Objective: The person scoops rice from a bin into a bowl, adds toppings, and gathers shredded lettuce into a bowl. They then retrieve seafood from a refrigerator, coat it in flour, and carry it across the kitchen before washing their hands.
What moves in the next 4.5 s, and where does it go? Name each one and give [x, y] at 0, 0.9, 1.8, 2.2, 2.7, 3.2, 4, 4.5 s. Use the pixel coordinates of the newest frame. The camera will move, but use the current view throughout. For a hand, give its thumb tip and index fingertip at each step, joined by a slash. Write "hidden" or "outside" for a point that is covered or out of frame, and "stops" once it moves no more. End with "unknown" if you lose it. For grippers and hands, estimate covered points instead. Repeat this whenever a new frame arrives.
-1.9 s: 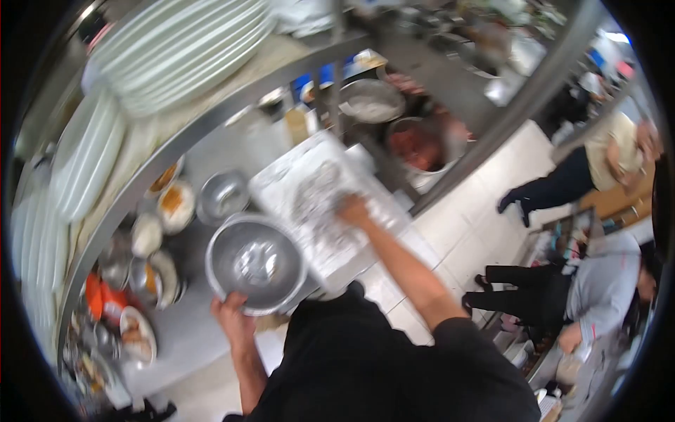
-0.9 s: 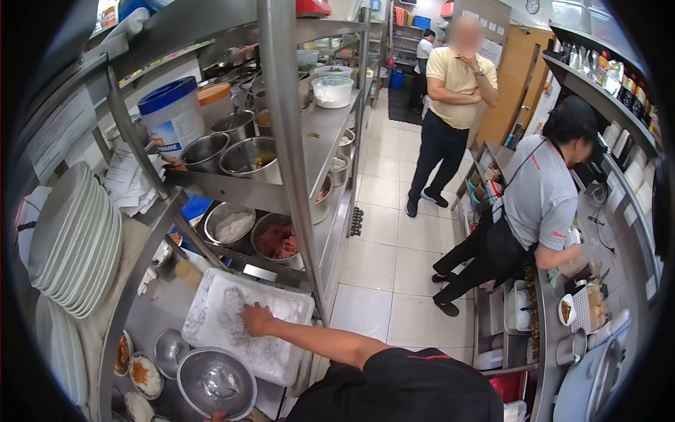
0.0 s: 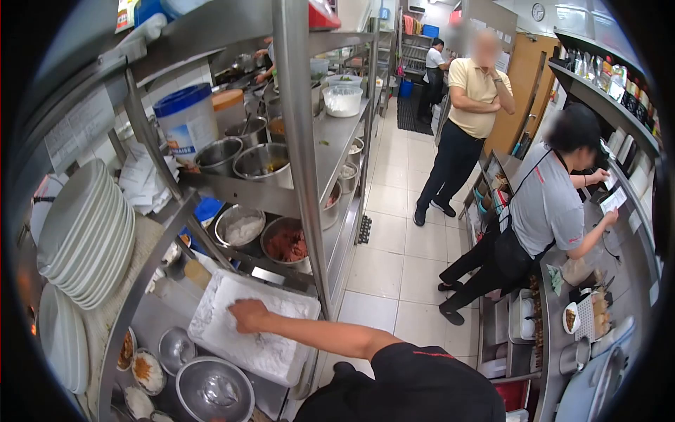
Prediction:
steel mixing bowl: [214, 392] [214, 396] [216, 353] [233, 334] [235, 338] [192, 364] [202, 380] [218, 356]
flour-coated seafood strips: [232, 313] [246, 318] [159, 254] [149, 271] [234, 340] [192, 364] [202, 379] [218, 357]
left hand: [229, 417]/[220, 414] [216, 421]/[208, 418] [212, 372]/[211, 369] [225, 353]/[226, 352] [230, 361]/[226, 355] [193, 389]/[187, 387] [206, 405]/[197, 399] [218, 380]/[210, 374]
right hand: [244, 325]/[236, 312] [245, 319]/[239, 300] [141, 234]/[131, 210] [128, 260]/[120, 219] [247, 309]/[237, 294] [267, 325]/[262, 318] [258, 331]/[245, 326] [232, 294]/[218, 286]

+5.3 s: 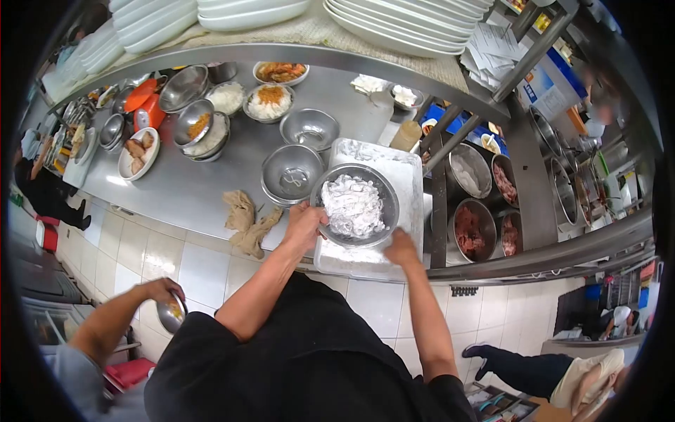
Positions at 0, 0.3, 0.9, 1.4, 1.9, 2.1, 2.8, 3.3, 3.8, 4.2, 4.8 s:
steel mixing bowl: [354, 205] [335, 195] [334, 202] [367, 214] [389, 225] [386, 236] [382, 249] [387, 275] [389, 279] [343, 276] [284, 250]
flour-coated seafood strips: [352, 206] [333, 198] [331, 206] [365, 215] [385, 223] [384, 234] [380, 247] [387, 274] [387, 277] [343, 273] [287, 251]
white bowl of orange stew: [281, 72] [281, 72] [281, 72] [281, 72] hidden hidden hidden hidden [318, 129] [377, 174] [478, 279]
left hand: [325, 216]/[328, 205] [304, 209]/[306, 200] [300, 214]/[305, 201] [332, 217]/[332, 206] [291, 81]/[295, 89] [255, 63]/[259, 70] [241, 71]/[244, 78] [259, 74]/[266, 79] [291, 124]/[295, 124] [352, 147]/[364, 155] [463, 264]/[463, 267]
right hand: [392, 239]/[393, 230] [388, 247]/[387, 237] [410, 243]/[411, 235] [408, 221]/[416, 208] [406, 253]/[407, 249] [395, 269]/[391, 266] [380, 279]/[373, 276] [386, 303]/[386, 300] [370, 302]/[375, 306] [310, 287]/[312, 286] [264, 225]/[261, 238]

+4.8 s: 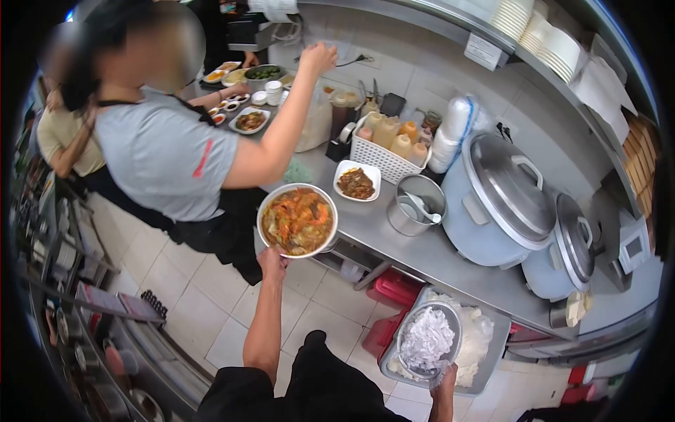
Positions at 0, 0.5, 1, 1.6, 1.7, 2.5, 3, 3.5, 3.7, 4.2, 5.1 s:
steel mixing bowl: [428, 340] [424, 365] outside hidden hidden hidden hidden hidden hidden hidden hidden
flour-coated seafood strips: [426, 339] [423, 362] outside hidden hidden hidden hidden hidden hidden hidden hidden
left hand: [279, 245]/[281, 243] [266, 189]/[268, 194] [419, 404]/[424, 401] [453, 403]/[450, 398] [494, 409]/[493, 406] outside outside outside outside [598, 383]/[597, 384] [594, 382]/[592, 383]
right hand: [442, 359]/[443, 352] [430, 394]/[423, 391] outside unknown

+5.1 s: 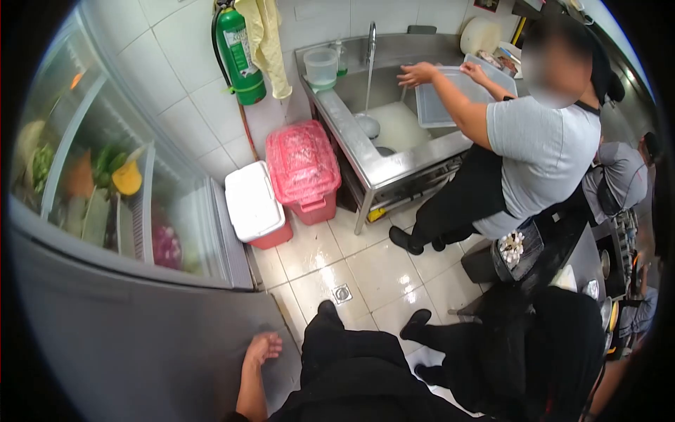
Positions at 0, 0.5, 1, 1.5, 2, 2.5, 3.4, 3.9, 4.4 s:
left hand: [273, 333]/[277, 333] [318, 130]/[323, 127] [316, 113]/[319, 109] unknown
right hand: [419, 383]/[418, 383] [389, 176]/[386, 164] [350, 122]/[347, 113] [317, 70]/[316, 69] [364, 90]/[361, 83] [372, 84]/[366, 86] [367, 126]/[369, 129] [425, 370]/[425, 368] outside

